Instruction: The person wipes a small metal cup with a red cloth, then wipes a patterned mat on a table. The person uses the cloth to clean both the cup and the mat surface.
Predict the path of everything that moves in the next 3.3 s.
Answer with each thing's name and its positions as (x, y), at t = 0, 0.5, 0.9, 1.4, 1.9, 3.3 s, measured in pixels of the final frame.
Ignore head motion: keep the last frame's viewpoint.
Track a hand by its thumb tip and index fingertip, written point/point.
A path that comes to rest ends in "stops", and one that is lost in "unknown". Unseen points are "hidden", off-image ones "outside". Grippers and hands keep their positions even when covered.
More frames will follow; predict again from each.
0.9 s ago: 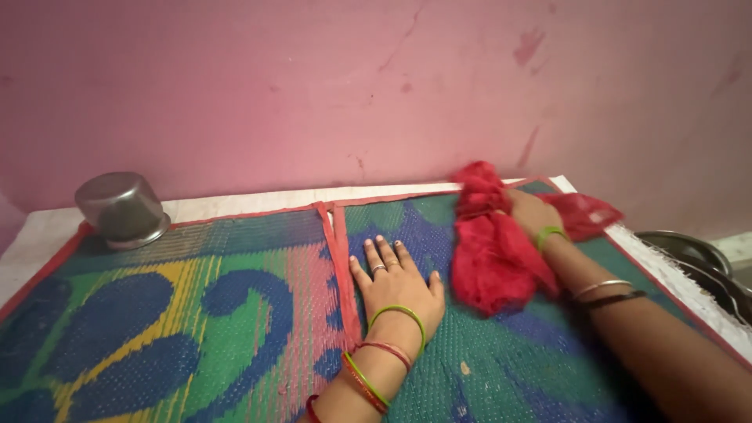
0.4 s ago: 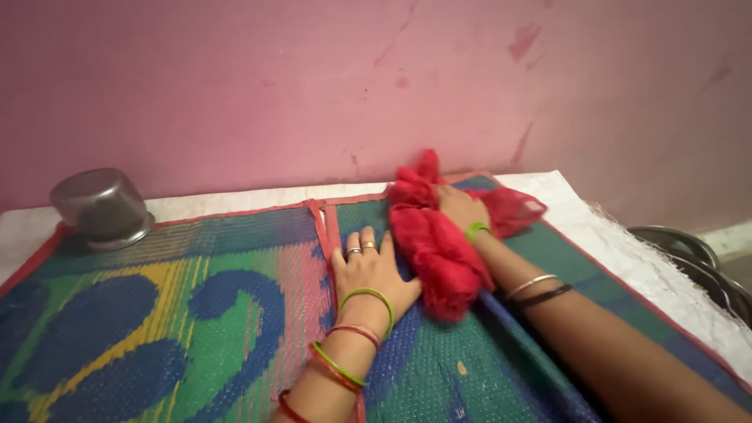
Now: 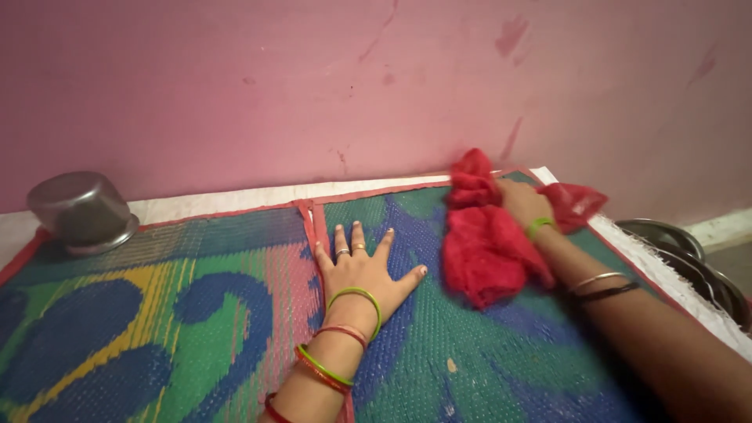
red cloth: (493, 233) (399, 245) (448, 237) (421, 248) (490, 231) (510, 236)
left hand: (421, 272)/(386, 229) (408, 269)/(384, 234) (410, 273)/(383, 231) (411, 277)/(382, 235) (425, 267)/(392, 224) (479, 220)/(463, 194)
right hand: (481, 206)/(490, 192) (377, 216)/(361, 186) (428, 205)/(437, 187) (390, 230)/(393, 197) (483, 199)/(485, 182) (474, 206)/(475, 177)

